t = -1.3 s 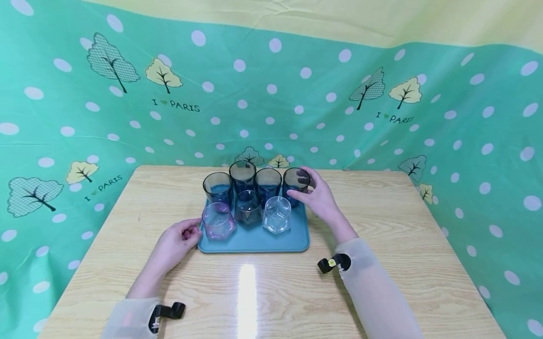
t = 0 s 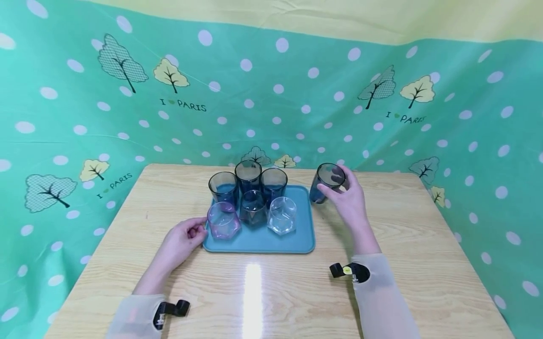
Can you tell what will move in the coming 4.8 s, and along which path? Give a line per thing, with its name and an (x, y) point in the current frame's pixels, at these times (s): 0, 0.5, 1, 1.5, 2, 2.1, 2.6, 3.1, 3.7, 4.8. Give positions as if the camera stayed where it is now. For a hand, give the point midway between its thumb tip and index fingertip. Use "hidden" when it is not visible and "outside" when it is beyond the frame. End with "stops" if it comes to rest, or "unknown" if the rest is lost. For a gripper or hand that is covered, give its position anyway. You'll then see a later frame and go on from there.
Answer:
tall smoky gray glass: (327, 182) (334, 183) (341, 184) stops
right hand: (327, 174) (334, 175) (342, 175) (343, 176) (342, 176) (342, 176) (342, 176) (344, 174) (336, 165) (272, 175)

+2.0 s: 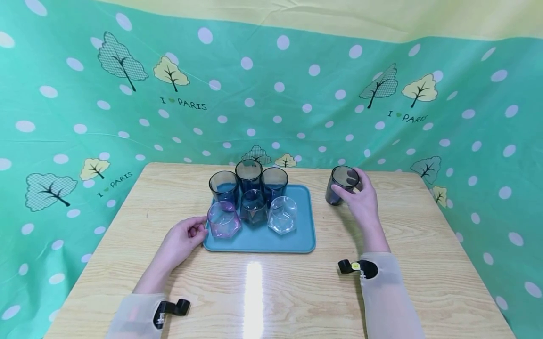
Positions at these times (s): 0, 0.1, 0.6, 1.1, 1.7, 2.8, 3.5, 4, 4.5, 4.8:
right hand: (343, 176) (343, 175) (344, 176) (345, 174) (337, 164) (273, 174) (271, 176) stops

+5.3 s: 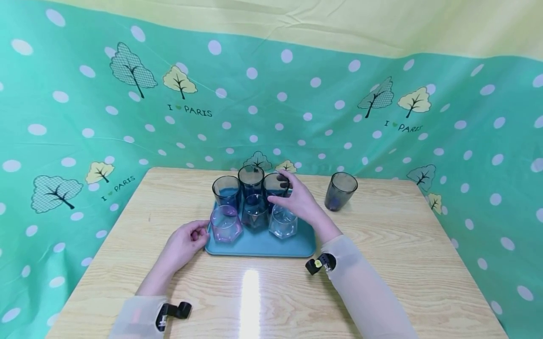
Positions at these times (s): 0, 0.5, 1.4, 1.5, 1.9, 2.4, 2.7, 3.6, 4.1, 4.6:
tall smoky gray glass: (276, 190) (276, 190) (290, 182) (293, 181) (309, 181) (324, 191) (335, 197) (364, 205) (370, 201) (369, 197)
right hand: (270, 183) (270, 184) (287, 175) (290, 174) (307, 176) (324, 185) (334, 191) (367, 198) (374, 191) (373, 187)

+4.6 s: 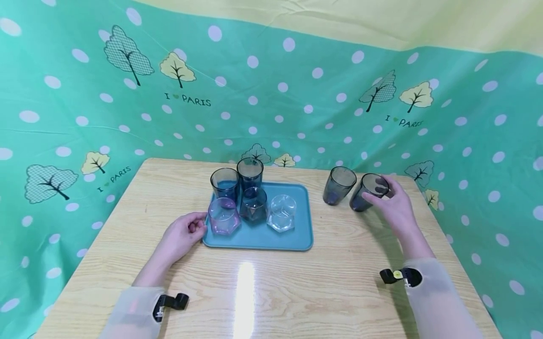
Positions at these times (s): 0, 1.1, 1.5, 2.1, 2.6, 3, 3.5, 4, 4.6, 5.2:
right hand: (372, 182) (368, 179) (368, 179) (372, 175) (356, 160) (320, 159) (281, 159) (258, 162) (247, 165) (244, 166)

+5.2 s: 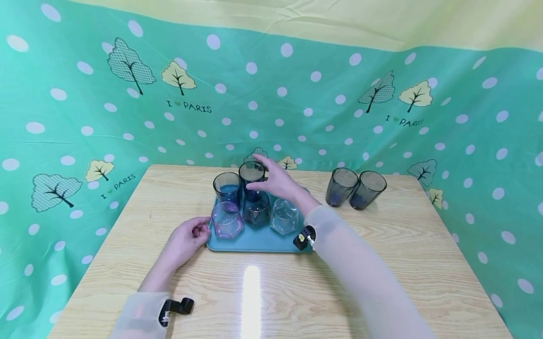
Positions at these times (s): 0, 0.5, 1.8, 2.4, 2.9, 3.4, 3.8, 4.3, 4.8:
tall smoky gray glass: (252, 179) (252, 179) (252, 179) (256, 177) (265, 171) (285, 165) (304, 168) (320, 179) (340, 193)
right hand: (246, 169) (245, 170) (246, 171) (249, 170) (259, 162) (280, 154) (300, 157) (317, 169) (339, 182)

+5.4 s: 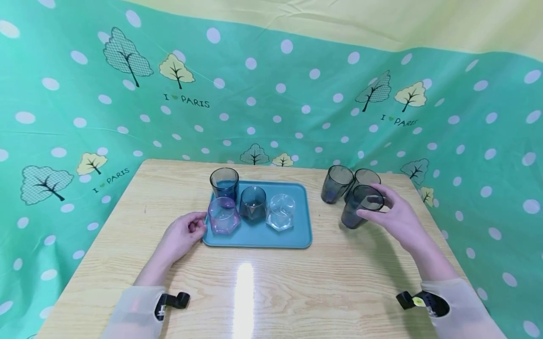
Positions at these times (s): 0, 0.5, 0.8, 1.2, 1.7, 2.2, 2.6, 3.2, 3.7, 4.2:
tall smoky gray glass: (361, 205) (383, 210) (387, 207) (391, 200) (391, 195) (390, 191) stops
right hand: (364, 196) (386, 200) (392, 196) (397, 190) (397, 184) (395, 182) (392, 181) (394, 180) (398, 177) (381, 158)

